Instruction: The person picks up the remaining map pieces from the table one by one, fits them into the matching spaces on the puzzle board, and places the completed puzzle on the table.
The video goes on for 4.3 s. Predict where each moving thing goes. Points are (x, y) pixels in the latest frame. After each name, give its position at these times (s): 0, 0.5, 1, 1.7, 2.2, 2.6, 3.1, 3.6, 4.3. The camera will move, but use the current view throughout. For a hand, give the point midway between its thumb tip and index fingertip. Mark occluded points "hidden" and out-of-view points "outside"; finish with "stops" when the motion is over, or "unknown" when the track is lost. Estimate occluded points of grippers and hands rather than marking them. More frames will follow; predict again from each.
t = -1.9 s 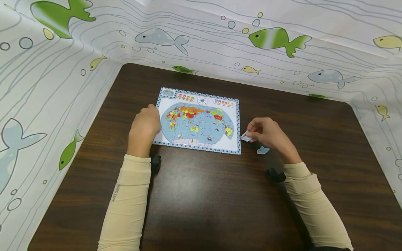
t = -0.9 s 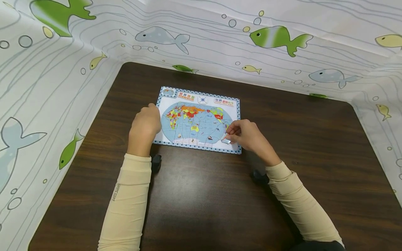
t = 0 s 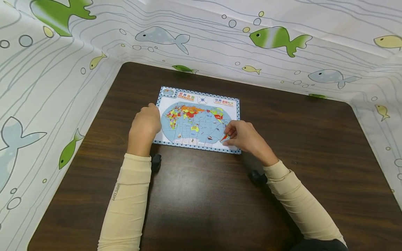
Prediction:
pale blue puzzle piece: (263, 150) (263, 150) (263, 150) (263, 150) (263, 150) (261, 150) (262, 149) (260, 148) (249, 144)
right hand: (223, 140) (223, 139) (224, 141) (239, 141) (252, 143) (259, 147) (260, 150) (261, 148) (251, 143)

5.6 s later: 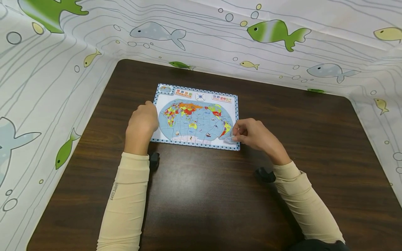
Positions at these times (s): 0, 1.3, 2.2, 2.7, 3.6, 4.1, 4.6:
pale blue puzzle piece: (230, 140) (220, 140) (218, 140) (217, 140) (216, 140) (216, 141) hidden
right hand: (232, 138) (215, 140) (213, 142) (215, 142) (214, 141) (214, 144) (214, 147)

